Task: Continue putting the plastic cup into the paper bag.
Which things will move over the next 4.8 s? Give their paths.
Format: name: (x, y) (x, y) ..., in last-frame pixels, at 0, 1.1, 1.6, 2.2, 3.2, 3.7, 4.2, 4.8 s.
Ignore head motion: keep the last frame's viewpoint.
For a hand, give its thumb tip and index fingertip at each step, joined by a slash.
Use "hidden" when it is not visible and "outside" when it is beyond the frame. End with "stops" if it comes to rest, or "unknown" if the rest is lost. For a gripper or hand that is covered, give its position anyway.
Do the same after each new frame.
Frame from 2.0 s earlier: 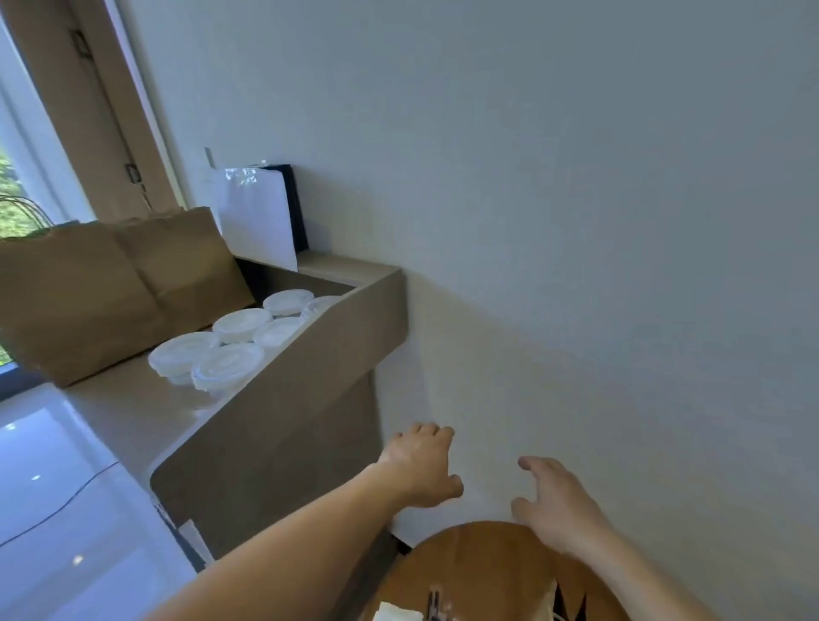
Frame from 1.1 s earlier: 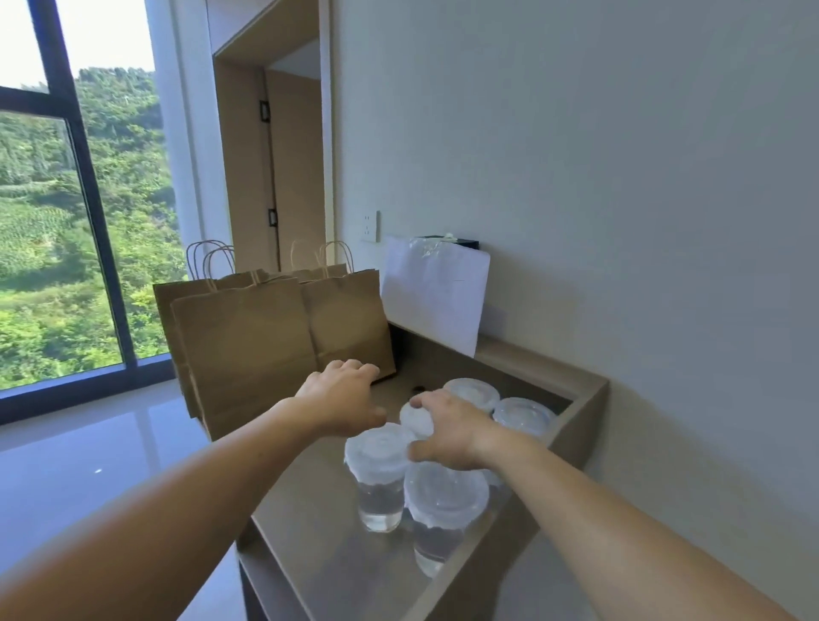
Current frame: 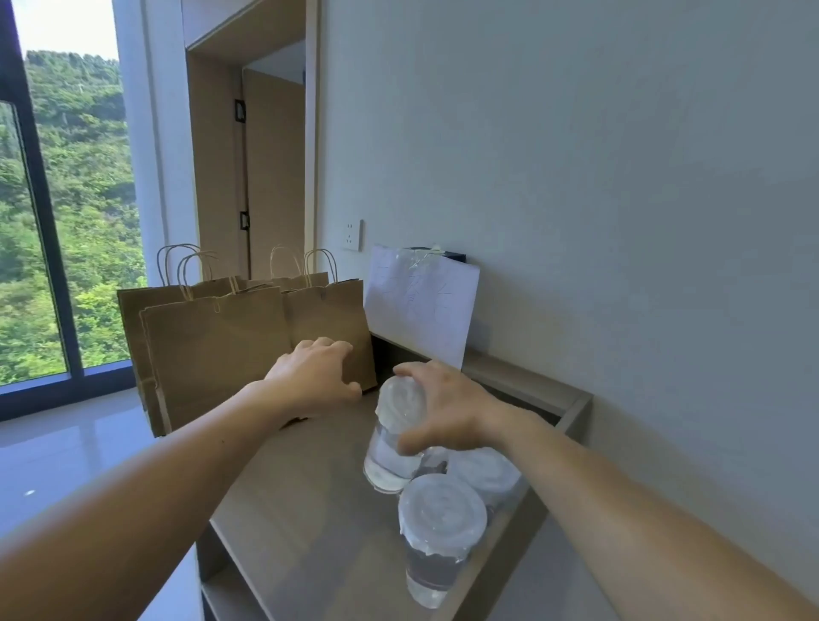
clear lidded plastic cup: (395, 435) outside outside outside outside outside outside outside
left hand: (357, 384)/(350, 341) outside outside outside outside outside outside outside
right hand: (398, 447)/(393, 366) outside outside outside outside outside outside outside

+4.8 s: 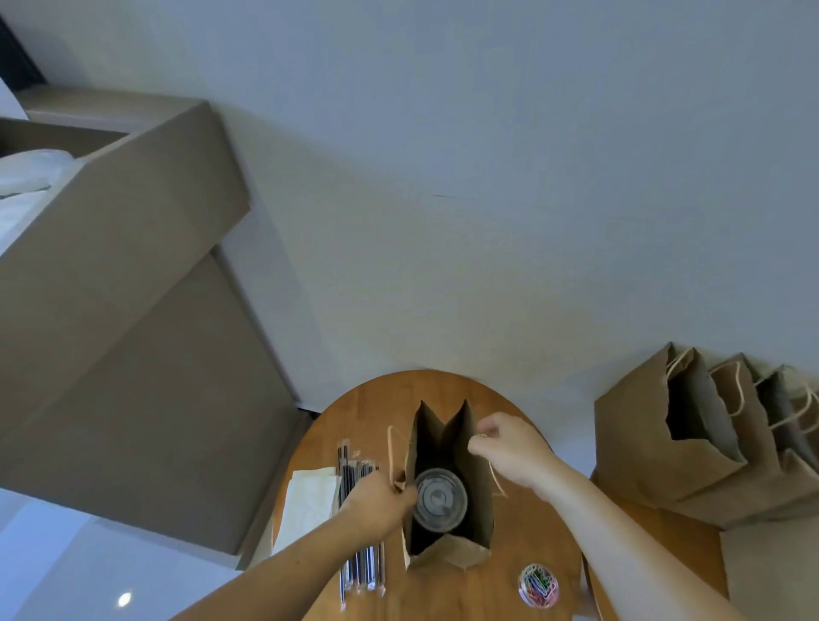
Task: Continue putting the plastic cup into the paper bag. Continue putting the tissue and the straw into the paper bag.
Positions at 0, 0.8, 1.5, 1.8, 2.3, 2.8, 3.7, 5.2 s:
white tissue: (306, 507) (306, 507) (306, 524) (302, 525) (299, 523) (301, 505) (305, 449) (462, 326)
wrapped black straw: hidden hidden hidden hidden hidden hidden (334, 430) (467, 326)
left hand: (417, 489)/(414, 495) (272, 486)/(273, 472) (267, 511)/(269, 497) (271, 514)/(274, 504) (273, 513)/(275, 505) (298, 486)/(298, 488) (299, 441)/(305, 435) (396, 501)/(390, 452)
right hand: (470, 440)/(475, 420) (313, 497)/(321, 499) (334, 490)/(332, 506) (331, 492)/(337, 509) (322, 489)/(327, 500) (340, 468)/(338, 471) (334, 454)/(333, 444) (465, 329)/(470, 324)

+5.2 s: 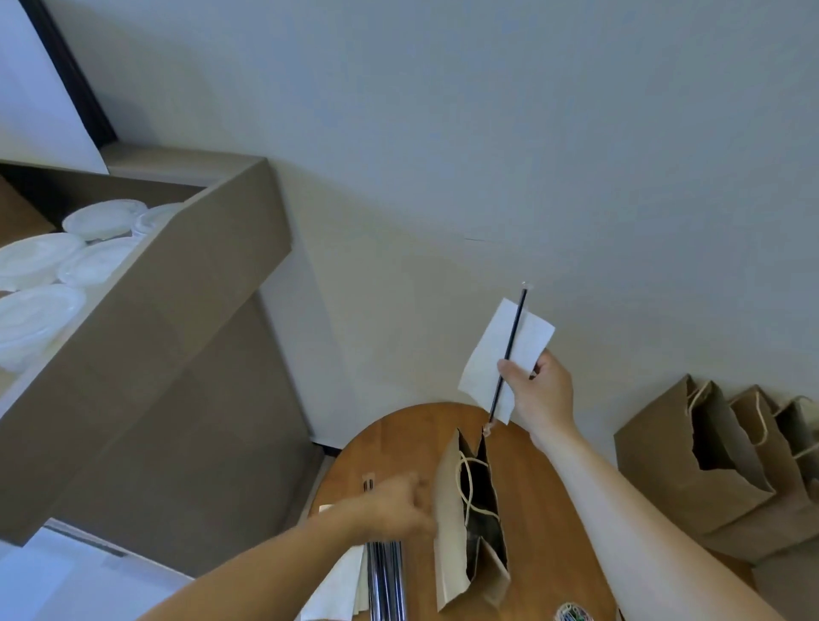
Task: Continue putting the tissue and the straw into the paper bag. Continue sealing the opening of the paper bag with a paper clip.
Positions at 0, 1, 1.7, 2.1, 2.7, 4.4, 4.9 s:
brown paper bag: (468, 525) (478, 521) (478, 501) (476, 531) (467, 512) (504, 511) (503, 512)
white tissue: (502, 359) (461, 510) (460, 502) (468, 523) hidden hidden hidden
wrapped black straw: (507, 359) (469, 510) (455, 498) (471, 518) hidden hidden hidden
left hand: (440, 531)/(427, 483) (431, 506)/(439, 534) (445, 517)/(443, 532) (452, 514)/(451, 513) (504, 535)/(499, 525) (475, 490)/(473, 509) (476, 492)/(476, 511)
right hand: (502, 361)/(506, 357) (478, 510)/(471, 508) (460, 497)/(456, 494) (473, 438)/(480, 412) (487, 467)/(472, 493) (579, 609)/outside (576, 616)/outside

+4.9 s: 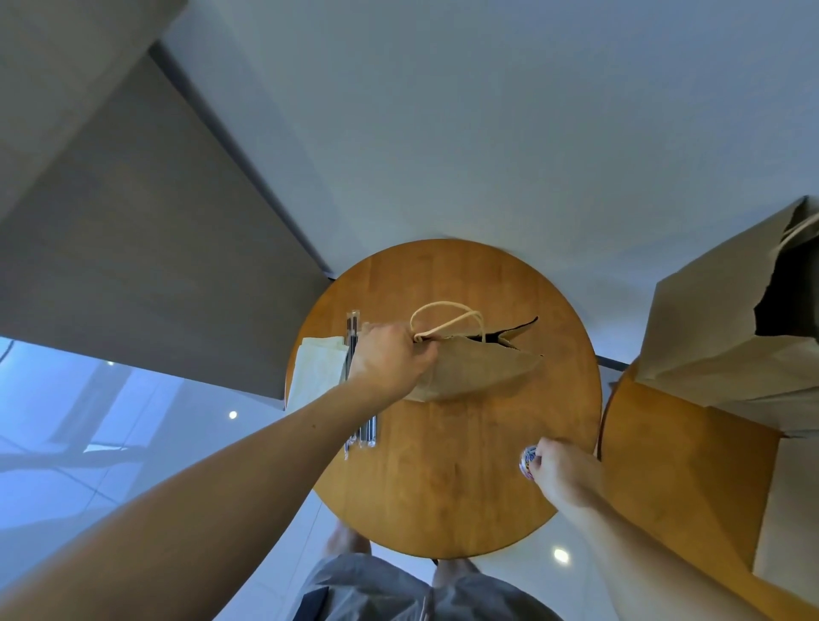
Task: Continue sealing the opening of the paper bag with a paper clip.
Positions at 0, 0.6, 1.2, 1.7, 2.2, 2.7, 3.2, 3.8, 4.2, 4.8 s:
brown paper bag: (468, 362) (469, 364) (470, 363) (468, 365) (466, 364) (448, 372) stops
small paper clip: hidden hidden hidden hidden (488, 399) (442, 331) hidden hidden hidden hidden
left hand: (429, 341)/(419, 362) (433, 339)/(423, 360) (433, 338)/(424, 358) (432, 336)/(417, 359) (435, 332)/(417, 354) (436, 333)/(417, 352) (437, 328)/(425, 343) (437, 327)/(421, 345) (436, 325)/(428, 343) (435, 326)/(425, 339)
right hand: (544, 456)/(540, 459) (538, 459)/(543, 462) (535, 459)/(537, 460) (538, 463)/(542, 466) (487, 403)/(481, 397) (448, 335)/(434, 326) (444, 327)/(438, 325) (447, 319)/(444, 318) (453, 311)/(448, 304) (457, 320)/(456, 324)

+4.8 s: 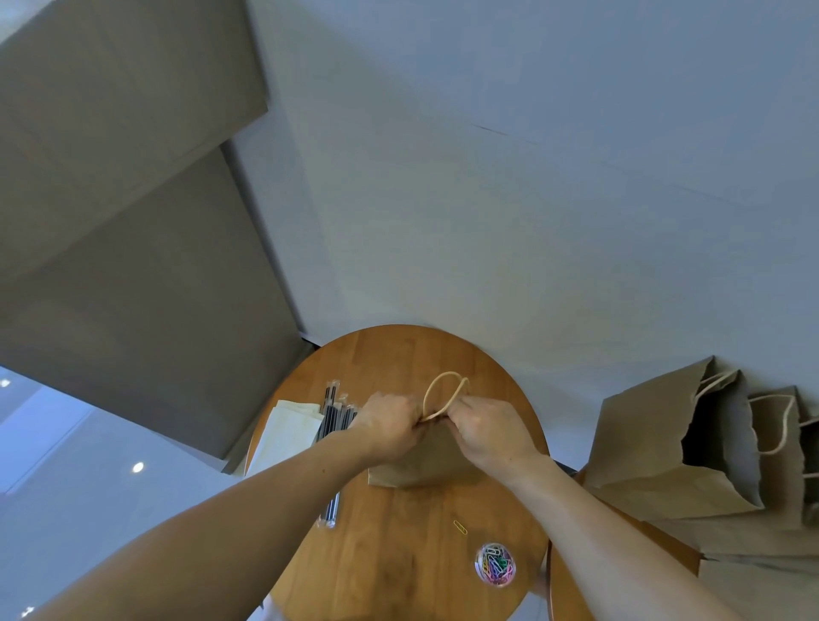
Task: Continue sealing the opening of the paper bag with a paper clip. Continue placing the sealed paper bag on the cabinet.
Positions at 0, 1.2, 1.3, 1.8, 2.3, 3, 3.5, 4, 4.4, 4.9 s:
brown paper bag: (434, 455) (433, 456) (432, 456) (433, 457) (437, 458) (437, 457) (435, 458) (434, 451) (422, 444) (137, 422)
small paper clip: hidden hidden hidden hidden hidden hidden hidden hidden (429, 406) (147, 303)
left hand: (426, 414)/(415, 424) (423, 418)/(414, 434) (424, 418)/(413, 432) (424, 417)/(416, 433) (435, 417)/(424, 428) (442, 414)/(435, 423) (441, 415)/(423, 426) (380, 453)/(380, 409) (352, 420)/(346, 441) outside
right hand: (449, 412)/(446, 416) (442, 421)/(442, 419) (443, 418)/(437, 413) (449, 419)/(447, 416) (455, 417)/(450, 415) (453, 419)/(454, 417) (443, 419)/(444, 411) (481, 447)/(486, 399) (476, 411)/(481, 408) (266, 308)/(285, 296)

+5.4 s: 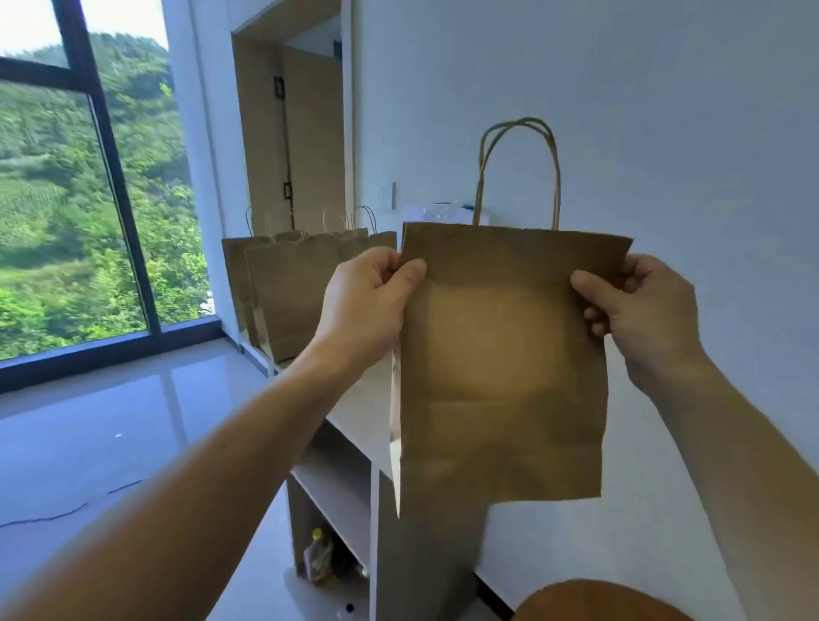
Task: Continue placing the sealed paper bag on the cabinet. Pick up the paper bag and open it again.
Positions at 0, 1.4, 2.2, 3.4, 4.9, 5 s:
brown paper bag: (502, 365) (386, 289) (394, 291) hidden hidden hidden
left hand: (417, 259)/(420, 279) (364, 260)/(355, 269) (391, 284)/(394, 244) outside outside outside
right hand: (576, 271)/(594, 263) (419, 247)/(419, 252) (439, 272)/(459, 265) outside outside outside

